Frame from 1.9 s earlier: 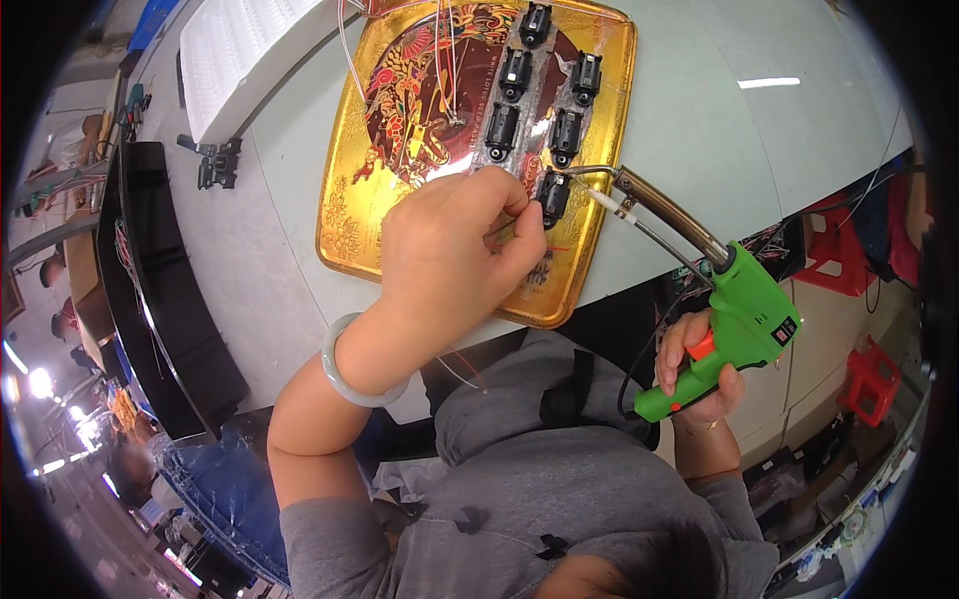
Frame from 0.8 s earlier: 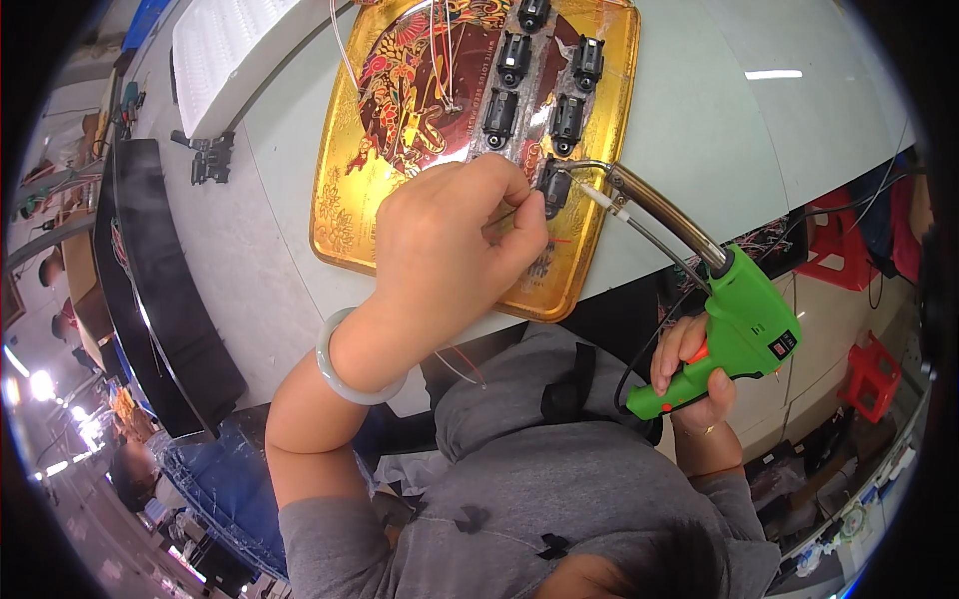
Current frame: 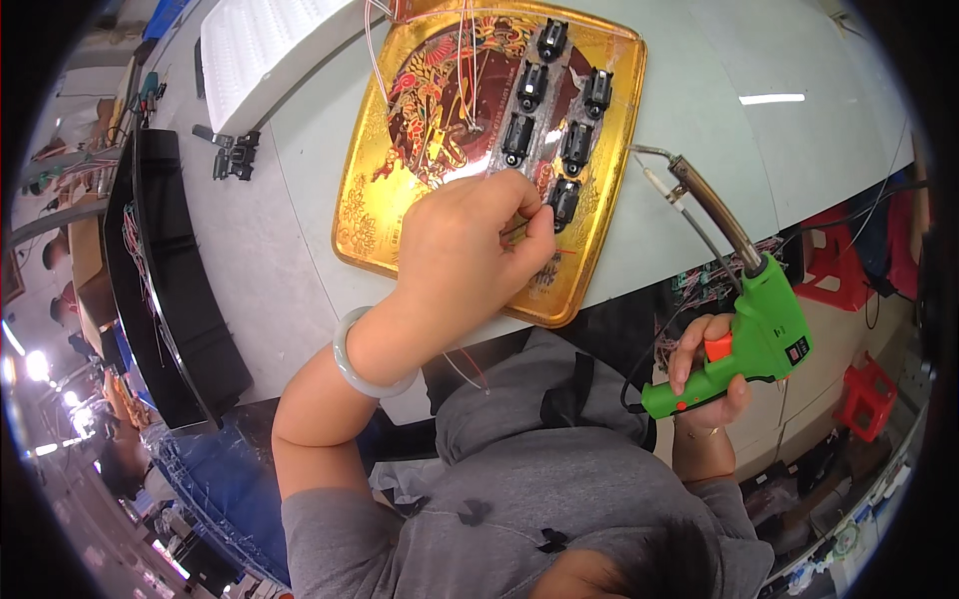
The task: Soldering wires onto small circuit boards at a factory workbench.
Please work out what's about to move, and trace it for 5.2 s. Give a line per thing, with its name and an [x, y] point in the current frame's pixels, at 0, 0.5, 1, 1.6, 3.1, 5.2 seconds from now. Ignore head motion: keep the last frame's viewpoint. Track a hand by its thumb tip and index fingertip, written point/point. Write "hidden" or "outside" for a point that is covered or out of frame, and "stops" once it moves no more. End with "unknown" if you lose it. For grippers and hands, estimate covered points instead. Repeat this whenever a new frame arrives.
green soldering gun: [764, 302] [765, 296] [764, 295] [763, 296] [743, 318] hidden
right hand: [748, 389]/[707, 332] [751, 382]/[708, 328] [751, 382]/[706, 326] [750, 386]/[706, 327] [719, 404]/[680, 350] unknown

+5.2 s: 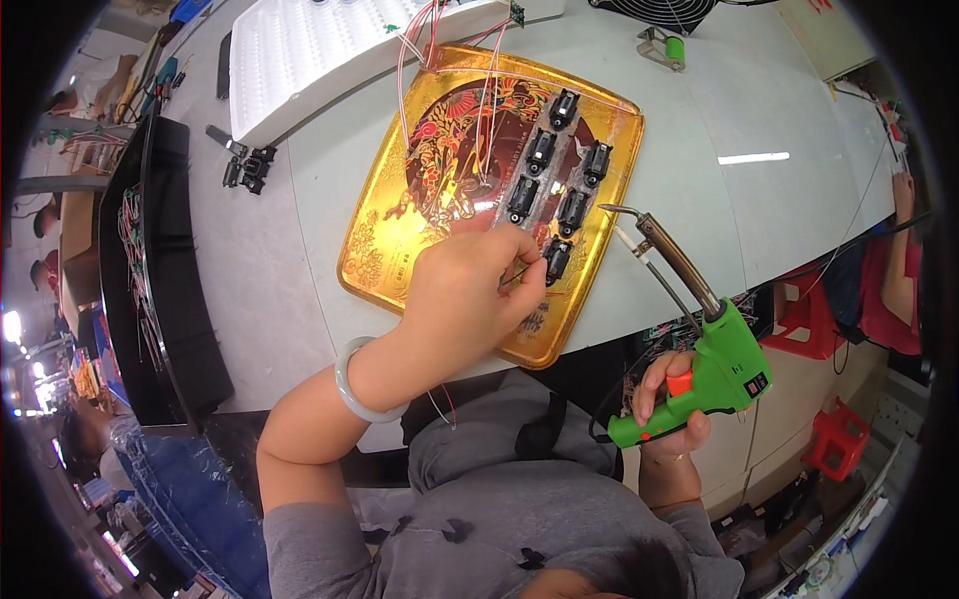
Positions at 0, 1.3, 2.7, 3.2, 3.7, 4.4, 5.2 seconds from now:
green soldering gun: hidden [729, 362] [717, 348] [717, 358] [720, 366] [757, 308] [728, 194]
green circuit board with wires and speaker: [509, 277] [491, 281] hidden hidden [470, 288] [471, 289] [478, 290]
left hand: [537, 267]/[527, 262] [520, 312]/[509, 310] unknown

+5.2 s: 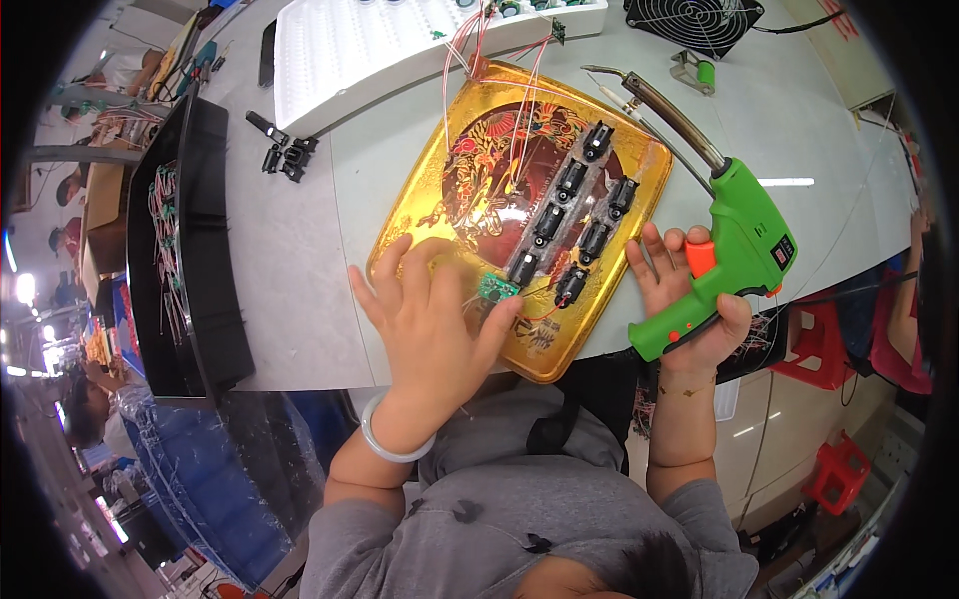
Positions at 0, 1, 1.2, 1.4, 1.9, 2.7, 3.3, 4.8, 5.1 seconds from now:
green soldering gun: [740, 213] [744, 197] [759, 220] [744, 209] [760, 225] [762, 228] [762, 242] [741, 388] [683, 340]
gold decorated tin lid: [521, 217] [536, 210] [541, 213] [521, 214] [521, 214] [521, 214] [521, 214] [521, 214] [524, 206]
green circuit board with wires and speaker: [498, 289] [80, 332] [147, 262] hidden hidden hidden hidden hidden hidden
black plastic battery holder: [571, 285] [134, 403] hidden hidden hidden hidden hidden hidden hidden
green circuit board with wires and speaker: hidden hidden hidden hidden hidden outside hidden [378, 456] [353, 268]
left hand: [505, 302]/[465, 294] [73, 326]/[75, 316] [136, 246]/[144, 239] [140, 276]/[133, 277] [499, 72]/[490, 61] outside unknown
right hand: [730, 303]/[692, 230] [739, 285]/[705, 213] [745, 309]/[714, 230] [730, 302]/[697, 230] [741, 312]/[712, 242] [736, 308]/[711, 239] [734, 309]/[712, 245] [646, 465]/[664, 373] [612, 429]/[610, 348]

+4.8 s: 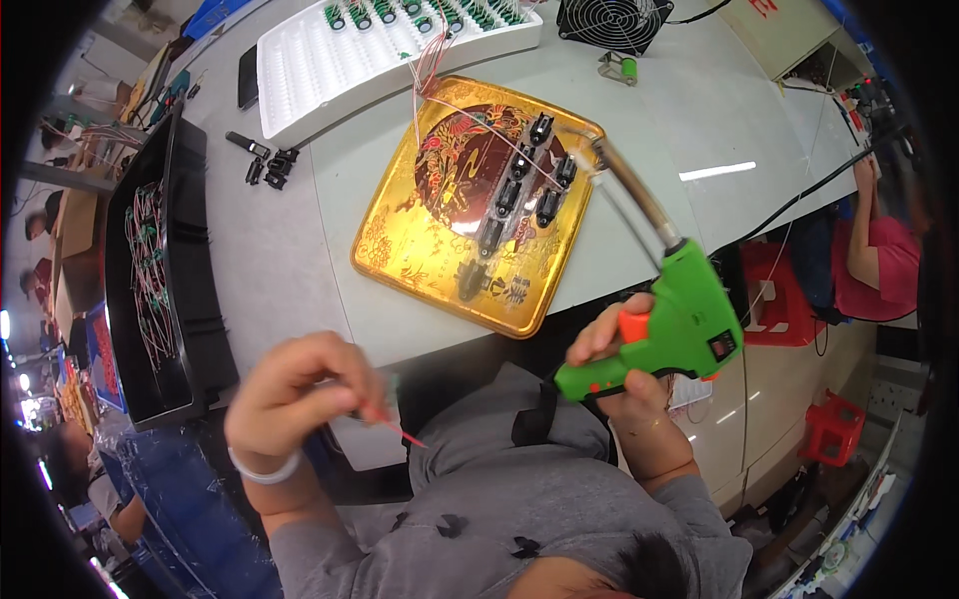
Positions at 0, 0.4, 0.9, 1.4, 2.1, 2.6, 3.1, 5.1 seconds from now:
green soldering gun: [689, 297] [629, 272] [705, 282] [687, 323] [682, 315] stops
gold decorated tin lid: [479, 204] [481, 197] [505, 186] stops
green circuit board with wires and speaker: [378, 395] [342, 249] [410, 264] [449, 272] [449, 273] [449, 273] hidden hidden
left hand: [362, 395]/[363, 400] [376, 248]/[370, 252] [441, 259]/[425, 259] [505, 275]/[497, 277] stops
right hand: [624, 382]/[620, 303] [586, 361]/[569, 292] [669, 365]/[656, 297] [679, 390]/[644, 350] [684, 371]/[645, 361] [681, 369]/[645, 363] [680, 369]/[647, 370] [676, 368]/[644, 371]

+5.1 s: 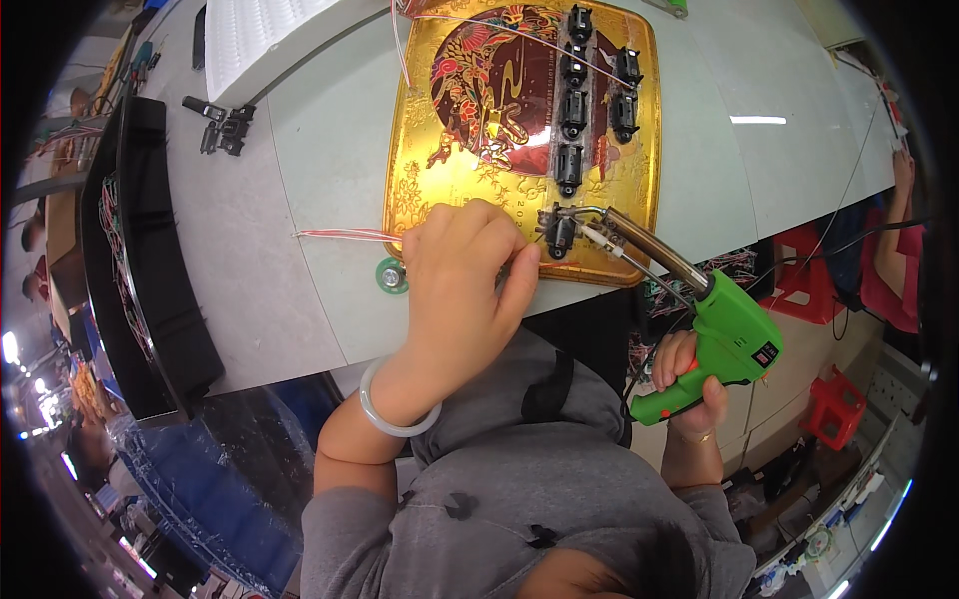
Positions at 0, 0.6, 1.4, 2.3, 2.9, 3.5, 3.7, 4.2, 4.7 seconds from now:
green soldering gun: [728, 314] [763, 307] [768, 271] [697, 337] [746, 316] [712, 316] [707, 311] [701, 305] [695, 307]
gold decorated tin lid: [523, 132] [523, 132] [523, 132] [498, 145] [489, 148] stops
green circuit board with wires and speaker: hidden [448, 248] [451, 246] [392, 255] [397, 264] stops
right hand: [718, 383]/[680, 373] [757, 383]/[710, 339] [749, 356]/[712, 278] [659, 439]/[637, 296] [722, 416]/[677, 312] [726, 409]/[657, 347] [720, 397]/[658, 351] [721, 381]/[666, 363] [714, 381]/[661, 367]

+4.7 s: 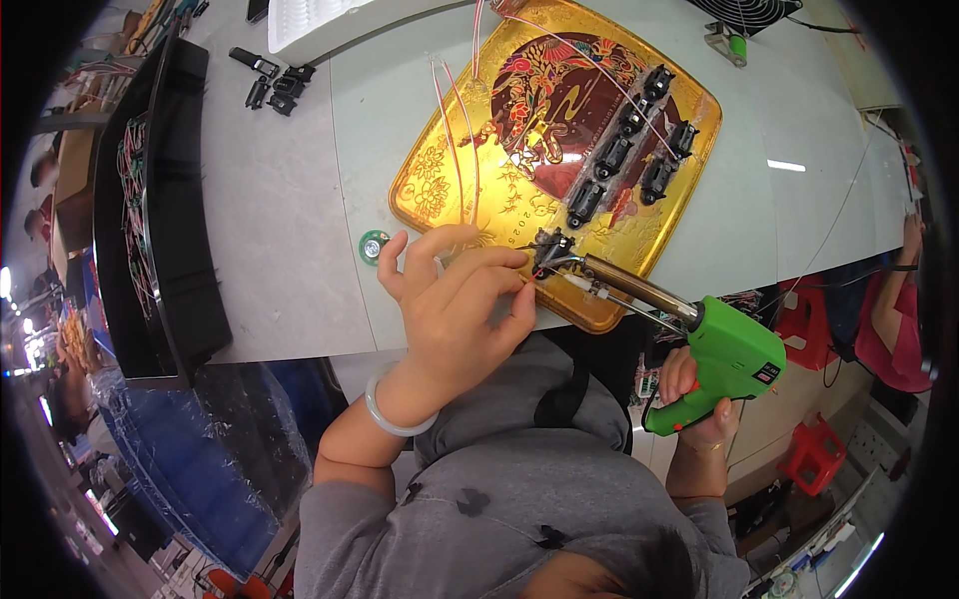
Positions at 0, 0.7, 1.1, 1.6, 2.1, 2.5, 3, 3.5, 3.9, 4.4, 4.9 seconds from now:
green soldering gun: [724, 338] [723, 347] [730, 355] [738, 366] [749, 349] [758, 336] [753, 215] [771, 229] [770, 219] [775, 244] [739, 249]
green circuit board with wires and speaker: [456, 256] [455, 255] [455, 255] [456, 254] [455, 255] [455, 255] [462, 266] [96, 309] [48, 343] hidden hidden
black plastic battery holder: [551, 252] [551, 252] [551, 252] [551, 252] [551, 252] [551, 252] [551, 252] [131, 281] hidden hidden hidden

